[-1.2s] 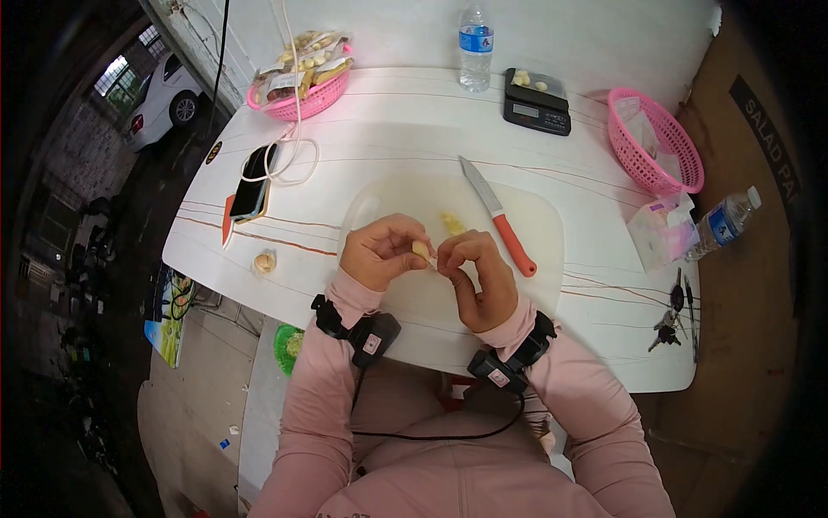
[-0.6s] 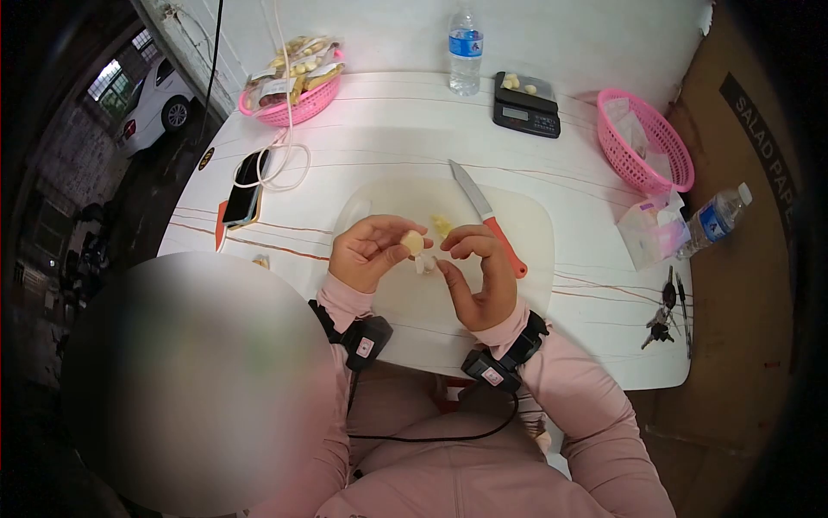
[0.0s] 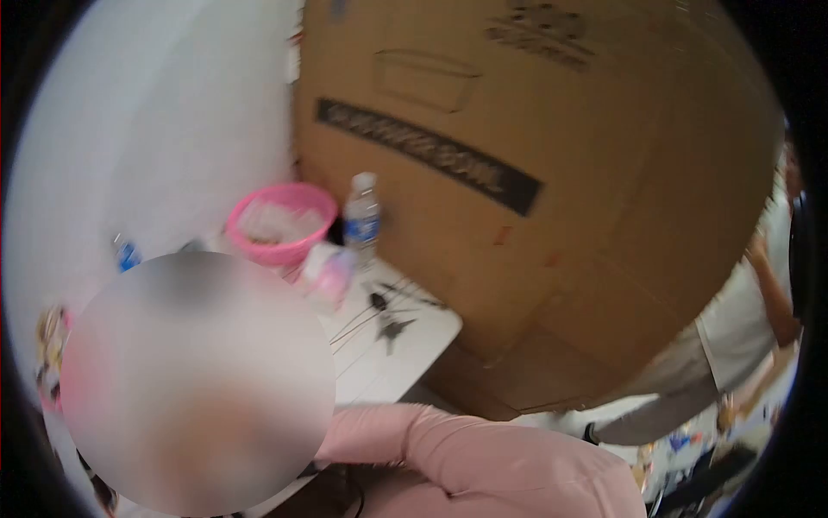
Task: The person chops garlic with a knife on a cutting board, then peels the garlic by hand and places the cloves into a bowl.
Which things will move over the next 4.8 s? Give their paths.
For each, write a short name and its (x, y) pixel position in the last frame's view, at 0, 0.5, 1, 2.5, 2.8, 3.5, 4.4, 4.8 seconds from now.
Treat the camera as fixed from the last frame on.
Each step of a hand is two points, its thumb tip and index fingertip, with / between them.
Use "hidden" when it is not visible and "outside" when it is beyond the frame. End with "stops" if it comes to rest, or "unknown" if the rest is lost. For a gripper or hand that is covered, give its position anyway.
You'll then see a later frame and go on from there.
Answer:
pale yellow garlic clove: (163, 439) (152, 438) (161, 429) hidden hidden (176, 436) (185, 439) (185, 439)

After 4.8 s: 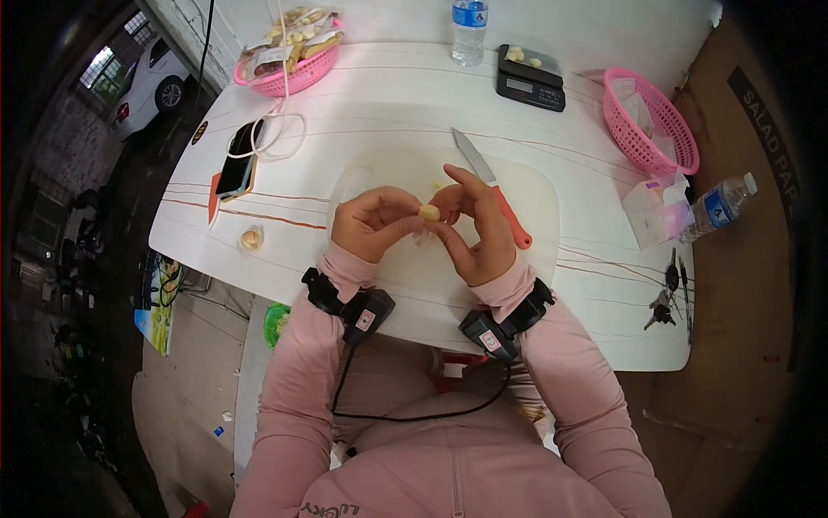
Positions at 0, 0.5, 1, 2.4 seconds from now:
left hand: (417, 221)/(417, 203) (406, 216)/(412, 204) (403, 219)/(409, 209) (399, 212)/(402, 204)
right hand: (435, 225)/(448, 166) (431, 225)/(441, 173) (426, 232)/(427, 182) (430, 230)/(436, 180)

